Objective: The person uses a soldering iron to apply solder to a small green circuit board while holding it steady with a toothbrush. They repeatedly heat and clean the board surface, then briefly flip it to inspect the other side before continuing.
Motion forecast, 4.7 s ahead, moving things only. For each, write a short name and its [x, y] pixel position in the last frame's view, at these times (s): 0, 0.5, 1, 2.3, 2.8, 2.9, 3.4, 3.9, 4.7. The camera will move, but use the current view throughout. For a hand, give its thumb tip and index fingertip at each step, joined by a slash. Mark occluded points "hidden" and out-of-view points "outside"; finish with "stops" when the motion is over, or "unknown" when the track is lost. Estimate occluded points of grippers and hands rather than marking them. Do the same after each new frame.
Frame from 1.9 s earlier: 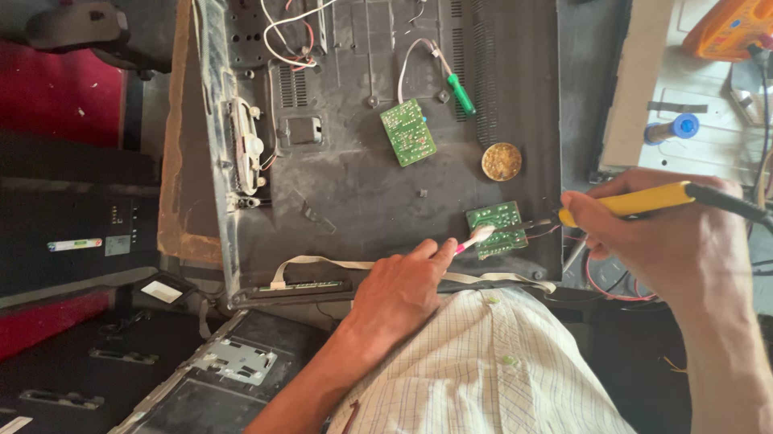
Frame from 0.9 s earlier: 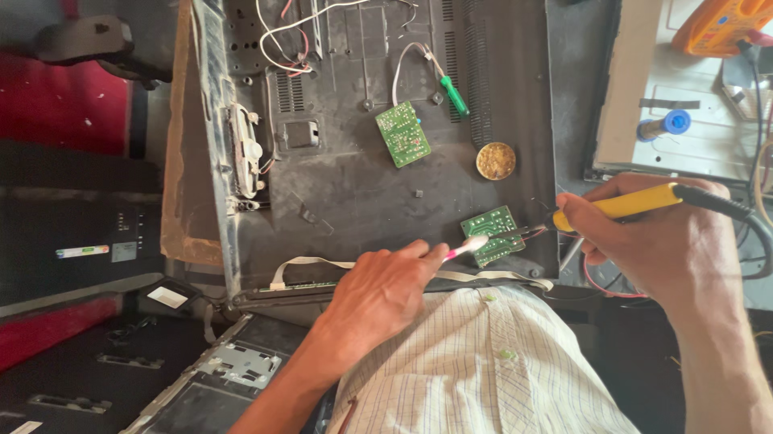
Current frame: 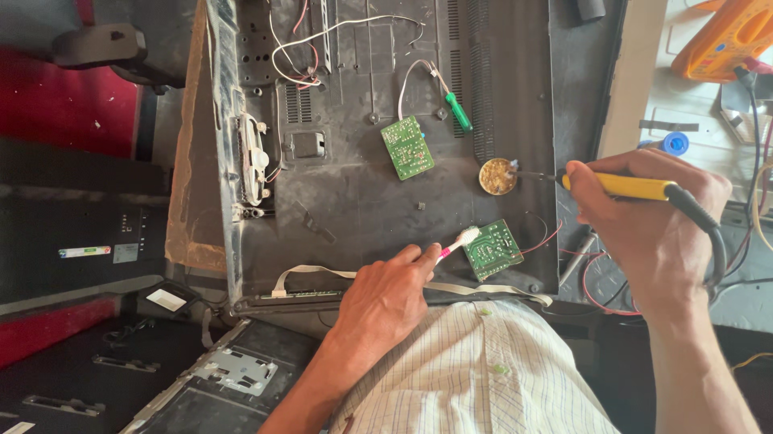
yellow soldering iron: [616, 186] [637, 246] [620, 265] [608, 254] [602, 254] [600, 254] [593, 255] [581, 243] [563, 230]
right hand: [576, 170]/[585, 171] [584, 237]/[592, 220] [576, 258]/[583, 242] [567, 250]/[570, 233] [562, 254]/[565, 237] [560, 251]/[563, 235] [552, 254]/[557, 239] [545, 251]/[550, 235] [531, 243]/[541, 226]

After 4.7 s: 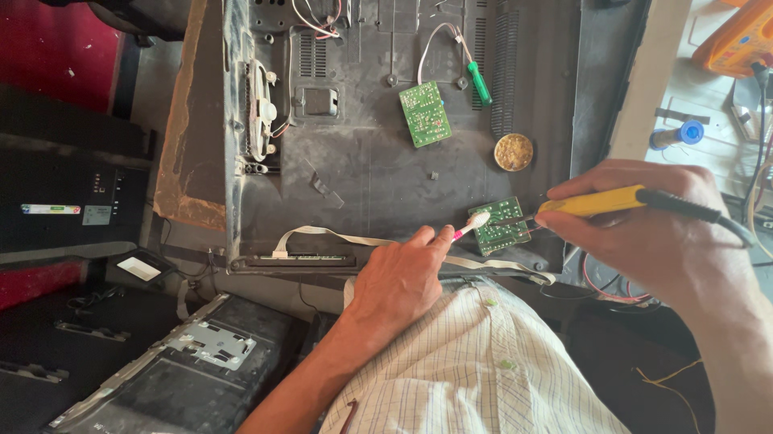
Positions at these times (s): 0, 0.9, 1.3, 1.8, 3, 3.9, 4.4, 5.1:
yellow soldering iron: [585, 205] [577, 200] [578, 201] [586, 197] [619, 217] [630, 229] [617, 226] [609, 222]
pink and white toothbrush: [457, 235] [456, 236] [456, 236] [455, 239] [450, 245] [483, 206] stops
left hand: [427, 270]/[445, 225] [426, 270]/[445, 227] [427, 272]/[445, 228] [425, 273]/[443, 230] [426, 265]/[441, 234] [460, 230]/[475, 197] [459, 236]/[470, 204] [464, 234]/[475, 203]
right hand: [551, 217]/[561, 200] [541, 214]/[552, 194] [545, 218]/[554, 199] [546, 217]/[560, 196] [579, 218]/[587, 208] [591, 222]/[600, 213] [573, 219]/[586, 204] [566, 220]/[578, 206]

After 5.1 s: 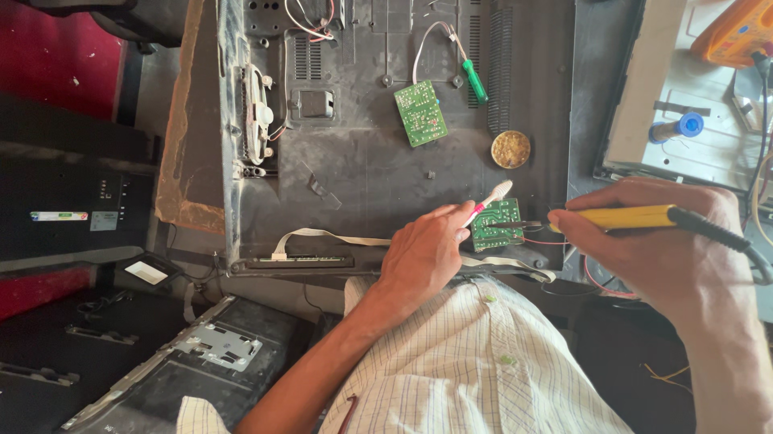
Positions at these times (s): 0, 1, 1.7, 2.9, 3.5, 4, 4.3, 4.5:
yellow soldering iron: [606, 218] [607, 218] [606, 225] [593, 208] [607, 218] [597, 208] [610, 216] [614, 217]
pink and white toothbrush: [478, 209] [479, 208] [481, 212] [480, 213] [457, 228] [456, 229] [461, 237] [458, 239]
left hand: [463, 232]/[473, 202] [463, 233]/[473, 202] [463, 237]/[474, 204] [464, 236]/[473, 207] [429, 256]/[448, 217] [420, 256]/[446, 218] [426, 265]/[451, 223] [424, 261]/[450, 226]

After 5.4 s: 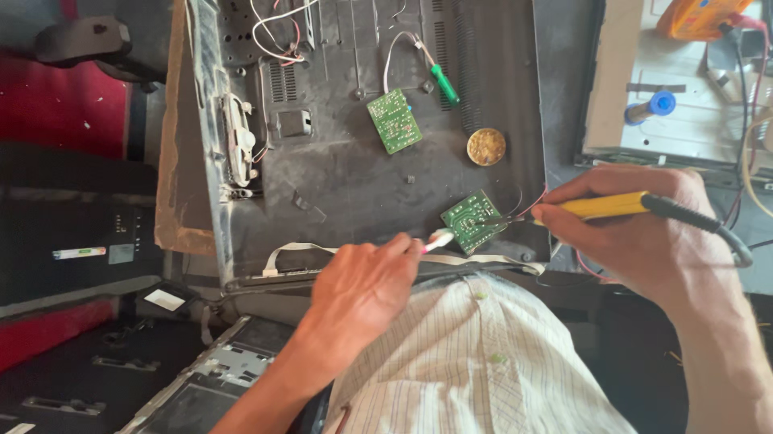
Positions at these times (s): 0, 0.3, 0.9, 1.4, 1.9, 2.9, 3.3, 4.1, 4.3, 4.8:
yellow soldering iron: [586, 209] [586, 207] [595, 211] [593, 212] [589, 208] [572, 201] [566, 203] [595, 214] [593, 215] [577, 223]
pink and white toothbrush: [423, 250] [411, 251] [453, 214] [453, 215] [456, 210] [426, 234] [430, 237] [460, 250] [448, 252] [448, 256]
left hand: [400, 262]/[415, 241] [400, 255]/[399, 250] [445, 236]/[446, 207] [448, 231]/[448, 202] [452, 224]/[453, 197] [416, 245]/[418, 213] [417, 247]/[422, 217] [426, 265]/[445, 227] [410, 268]/[432, 230] [421, 258]/[431, 233]
right hand: [547, 216]/[550, 204] [544, 213]/[551, 202] [555, 214]/[560, 202] [553, 212]/[557, 200] [546, 211]/[553, 195] [531, 215]/[542, 200] [525, 215]/[540, 199] [549, 222]/[562, 207] [550, 223]/[562, 212] [533, 229]/[536, 212]

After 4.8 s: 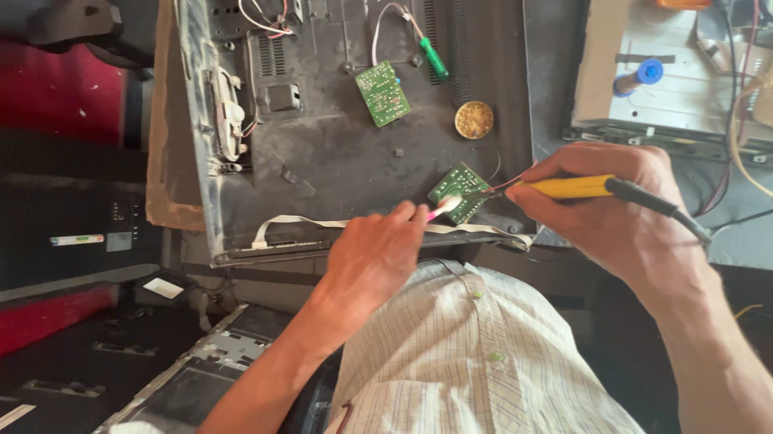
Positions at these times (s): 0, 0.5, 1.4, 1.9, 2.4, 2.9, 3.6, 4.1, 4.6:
yellow soldering iron: [560, 188] [590, 185] [692, 195] [672, 199] [583, 172] [611, 172] [571, 196] [579, 190] [587, 187]
pink and white toothbrush: [429, 217] [409, 181] stops
green circuit board with red and black wires: [460, 194] [460, 194] [484, 193] [478, 124] [388, 42] outside outside outside outside
left hand: [409, 231]/[420, 207] [395, 215]/[402, 175] [472, 218]/[461, 194] [438, 165]/[427, 134] [345, 98]/[338, 64] [352, 67]/[366, 37] [393, 46]/[392, 7] [406, 55]/[403, 3] [404, 58]/[399, 2]
right hand: [517, 196]/[520, 179] [542, 182]/[548, 166] [660, 173]/[668, 165] [687, 200]/[691, 183] [587, 158]/[585, 155] [624, 150]/[613, 159] [593, 224]/[603, 203] [600, 211]/[606, 188] [602, 203]/[620, 182]

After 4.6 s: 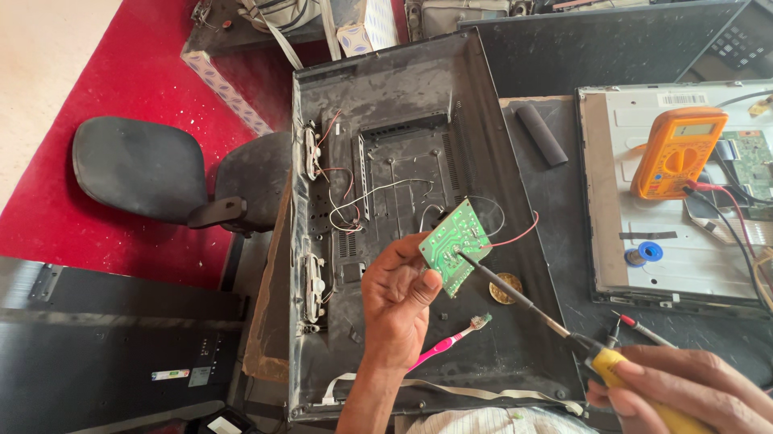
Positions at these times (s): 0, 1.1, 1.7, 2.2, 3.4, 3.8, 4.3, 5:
yellow soldering iron: [601, 359] outside outside outside [661, 402] [658, 406] stops
green circuit board with red and black wires: [455, 247] [470, 252] [490, 263] [529, 275] [519, 263] [516, 261] [513, 264] [505, 269]
left hand: [435, 277]/[431, 239] [444, 277]/[444, 245] [463, 276]/[465, 252] [496, 288]/[501, 263] [486, 280]/[490, 255] [487, 283]/[490, 256] [491, 292]/[489, 255] [487, 295]/[482, 271]
right hand: [618, 375]/[629, 357] outside outside outside outside/[693, 410] outside/[693, 414] outside/[693, 413] outside/[674, 409]

